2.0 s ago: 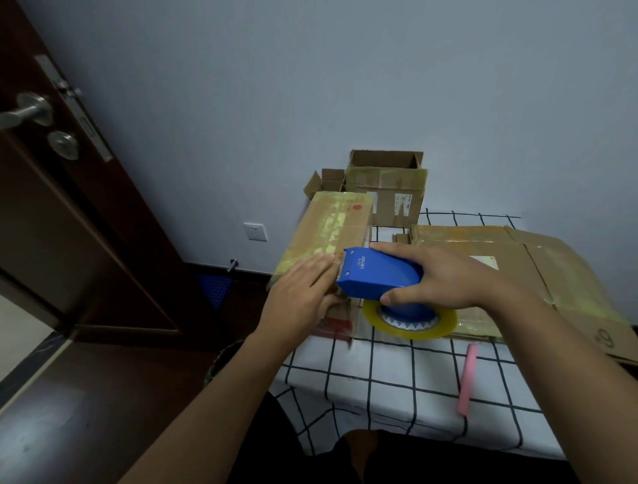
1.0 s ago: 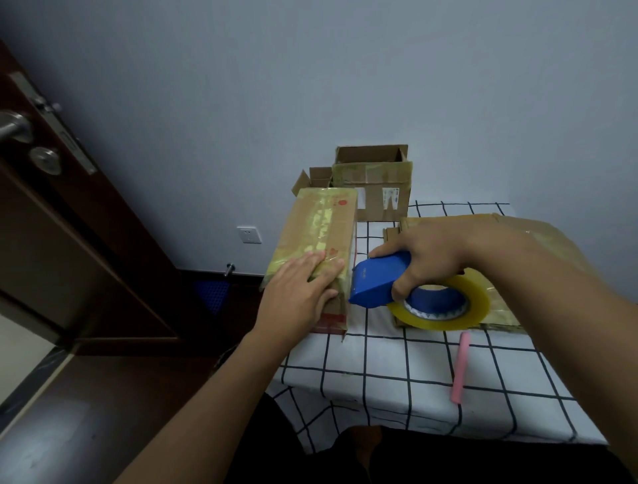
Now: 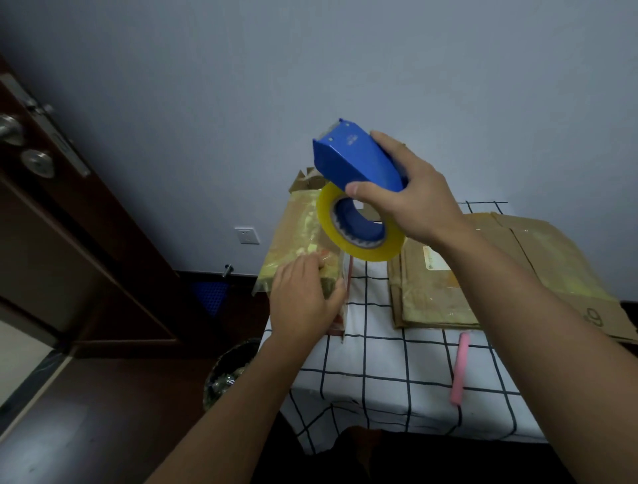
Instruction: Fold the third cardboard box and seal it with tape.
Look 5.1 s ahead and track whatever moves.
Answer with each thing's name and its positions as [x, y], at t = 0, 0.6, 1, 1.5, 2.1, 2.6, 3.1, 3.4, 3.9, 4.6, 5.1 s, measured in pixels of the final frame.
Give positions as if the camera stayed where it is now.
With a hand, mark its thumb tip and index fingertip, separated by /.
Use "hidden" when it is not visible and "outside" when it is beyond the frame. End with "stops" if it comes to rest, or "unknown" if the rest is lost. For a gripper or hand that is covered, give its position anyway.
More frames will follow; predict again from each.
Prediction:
red and brown cardboard box: [305, 251] [308, 267] [306, 270] [305, 269] [304, 270] [305, 270] [304, 271] [303, 272] [303, 269] [306, 266] [306, 262]
blue tape dispenser with yellow tape: [357, 188] [326, 197] [323, 198] stops
left hand: [339, 280]/[322, 267] [279, 273]/[273, 263] [275, 280]/[271, 263] [278, 283]/[272, 267] [261, 287]/[260, 281] [256, 284]/[263, 285] [255, 289]/[262, 285] [257, 290]/[261, 288] [270, 288]/[265, 278] [328, 280]/[311, 266] [339, 280]/[311, 274]
right hand: [350, 184]/[372, 130] [319, 189]/[335, 142] [310, 191]/[326, 145] stops

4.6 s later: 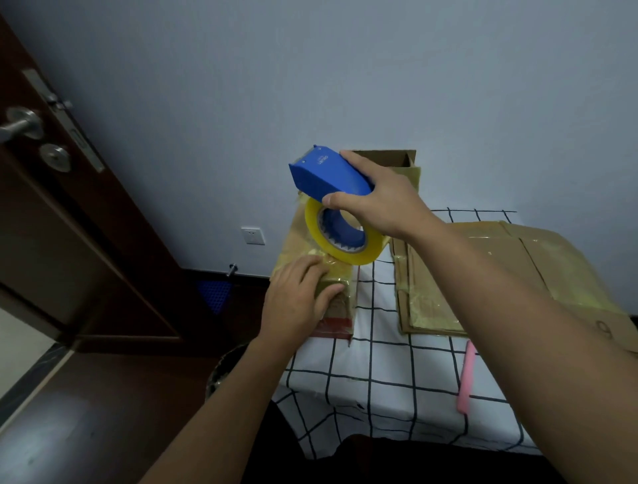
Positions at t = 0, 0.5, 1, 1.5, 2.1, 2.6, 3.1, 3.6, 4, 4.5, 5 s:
red and brown cardboard box: [317, 267] [317, 264] [317, 263] [315, 267] [316, 267] [325, 259] [331, 276] [334, 260] [346, 263] [332, 264] [334, 263]
blue tape dispenser with yellow tape: [337, 203] [336, 203] [336, 202] [341, 203] [340, 202] [412, 189] [423, 192] [436, 202] [429, 216] [404, 251] [384, 293]
left hand: [340, 283]/[322, 268] [350, 283]/[322, 276] [351, 280]/[325, 279] [354, 287]/[333, 272] [353, 295]/[336, 272] [337, 255]/[325, 228] [355, 286]/[340, 242] [374, 272]/[365, 240] [331, 287]/[345, 256] [326, 289]/[332, 252] [328, 279]/[338, 289]
right hand: [327, 193]/[342, 149] [325, 195]/[341, 148] [327, 193]/[343, 148] [332, 193]/[348, 148] [329, 193]/[348, 148] [402, 182]/[430, 133] [415, 186]/[443, 136] [427, 197]/[453, 146] [418, 215]/[428, 151] [413, 252]/[386, 186] [396, 318]/[370, 227]

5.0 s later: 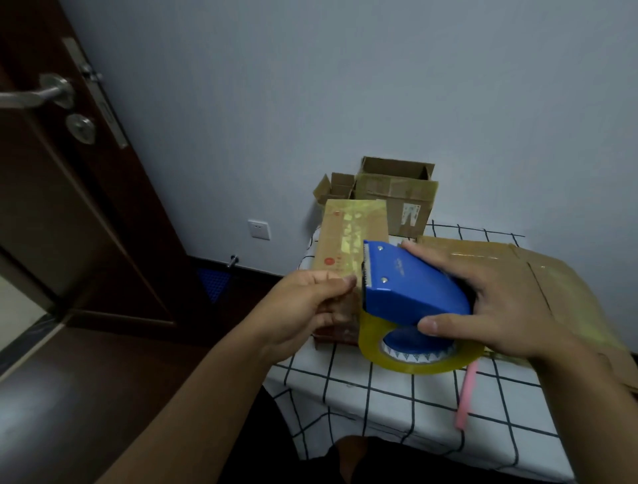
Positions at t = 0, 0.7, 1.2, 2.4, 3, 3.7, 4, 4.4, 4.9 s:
blue tape dispenser with yellow tape: [416, 302] [433, 304] [454, 304] [447, 305] [430, 309] [462, 315] [464, 315] [468, 321] [394, 198]
left hand: [352, 282]/[360, 293] [323, 275]/[317, 288] [306, 275]/[303, 287] [312, 273]/[302, 269] [354, 301]/[362, 275] [372, 298]/[371, 275] [377, 299]/[377, 275] [374, 302]/[375, 275] [368, 315]/[380, 291]
right hand: [426, 328]/[406, 236] [441, 327]/[405, 249] [454, 313]/[416, 253] [439, 310]/[417, 258] [417, 315]/[410, 259] [455, 320]/[433, 263] [447, 319]/[418, 270] [442, 319]/[427, 277] [391, 193]/[413, 144]

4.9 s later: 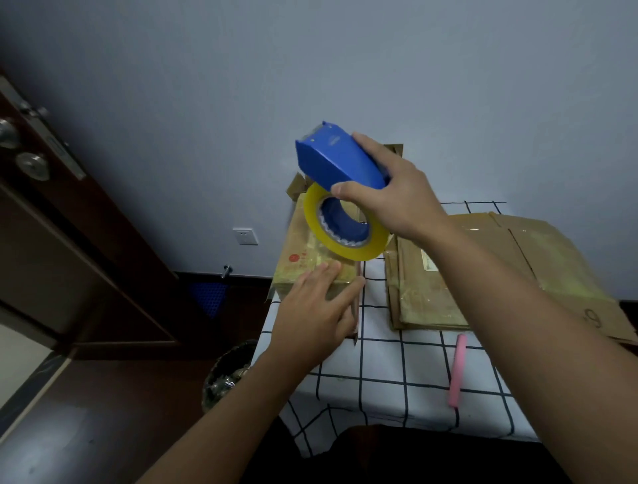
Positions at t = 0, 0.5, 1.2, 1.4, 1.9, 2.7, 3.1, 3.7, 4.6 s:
red and brown cardboard box: [317, 259] [320, 269] stops
blue tape dispenser with yellow tape: [342, 189] [335, 200] stops
left hand: [342, 309]/[351, 283] [299, 286]/[281, 262] [292, 285]/[290, 273] [291, 285]/[287, 276] [279, 288]/[274, 274] [275, 291]/[270, 280] [321, 287]/[261, 264] [343, 287]/[315, 278] [352, 287]/[333, 281]
right hand: [335, 184]/[353, 131] [327, 198]/[343, 145] [328, 195]/[341, 147] stops

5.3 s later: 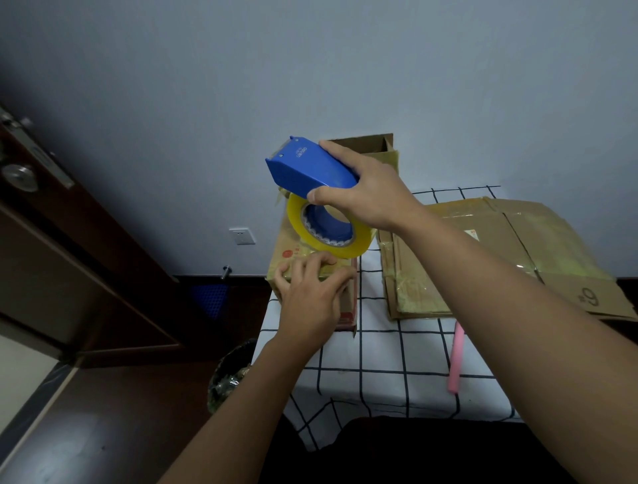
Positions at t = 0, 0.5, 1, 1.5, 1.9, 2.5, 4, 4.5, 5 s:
red and brown cardboard box: [313, 261] [314, 260] [312, 260] [313, 262] [311, 264] [306, 267] [251, 208] [282, 192] [319, 211]
blue tape dispenser with yellow tape: [319, 196] [319, 195] [316, 196] [320, 195] [321, 195] [329, 194] [350, 332] [351, 338] [351, 338]
left hand: [337, 288]/[350, 271] [332, 283]/[345, 265] [338, 286]/[347, 275] [352, 275]/[339, 268] [324, 279]/[315, 269] [314, 279]/[310, 267] [235, 248]/[193, 223] [227, 230]/[235, 226] [236, 236]/[256, 242]
right hand: [310, 190]/[322, 139] [312, 191]/[323, 139] [308, 192]/[319, 140] [310, 191]/[322, 140] [308, 191]/[319, 140] [310, 189]/[324, 137] [346, 363]/[342, 326] [360, 227]/[373, 208] [361, 206]/[377, 195]

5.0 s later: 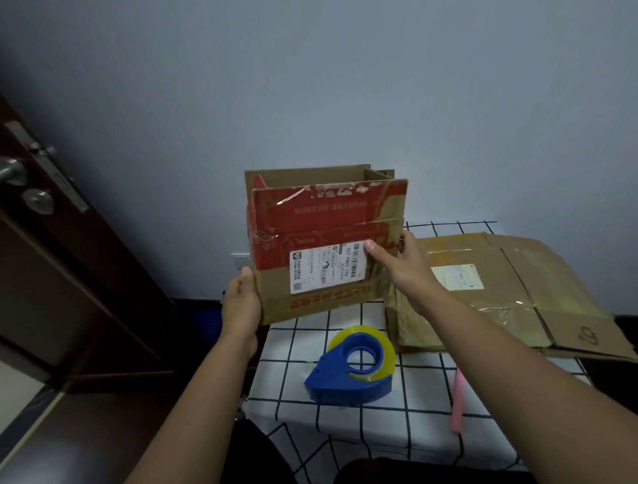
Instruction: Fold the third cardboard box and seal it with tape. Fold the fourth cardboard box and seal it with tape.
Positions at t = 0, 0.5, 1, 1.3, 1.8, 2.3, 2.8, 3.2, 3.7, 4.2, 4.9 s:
red and brown cardboard box: [325, 245] [453, 193] [492, 171] [481, 175] [466, 189] [461, 187] stops
brown cardboard box with orange tape and white label: [478, 287] [478, 287] [478, 287] [478, 287] [478, 287] [475, 291] [487, 290] [481, 258] [325, 199] [283, 223] [313, 238]
left hand: [243, 266]/[262, 271] [398, 226]/[385, 215] [430, 208]/[422, 196] [423, 218]/[416, 205] [425, 231]/[406, 216] [426, 263]/[402, 259] [409, 275]/[409, 276] [397, 241]/[394, 232] [243, 219]/[242, 207] [226, 248]/[215, 231] [274, 245]/[247, 229]
right hand: [365, 240]/[381, 230] [482, 208]/[504, 198] [507, 194]/[533, 185] [494, 201]/[516, 191] [480, 208]/[495, 203] [487, 244]/[496, 237] [491, 281]/[521, 268] [523, 235]/[552, 229] [410, 189]/[448, 186] [346, 233]/[377, 196] [355, 239]/[379, 190]

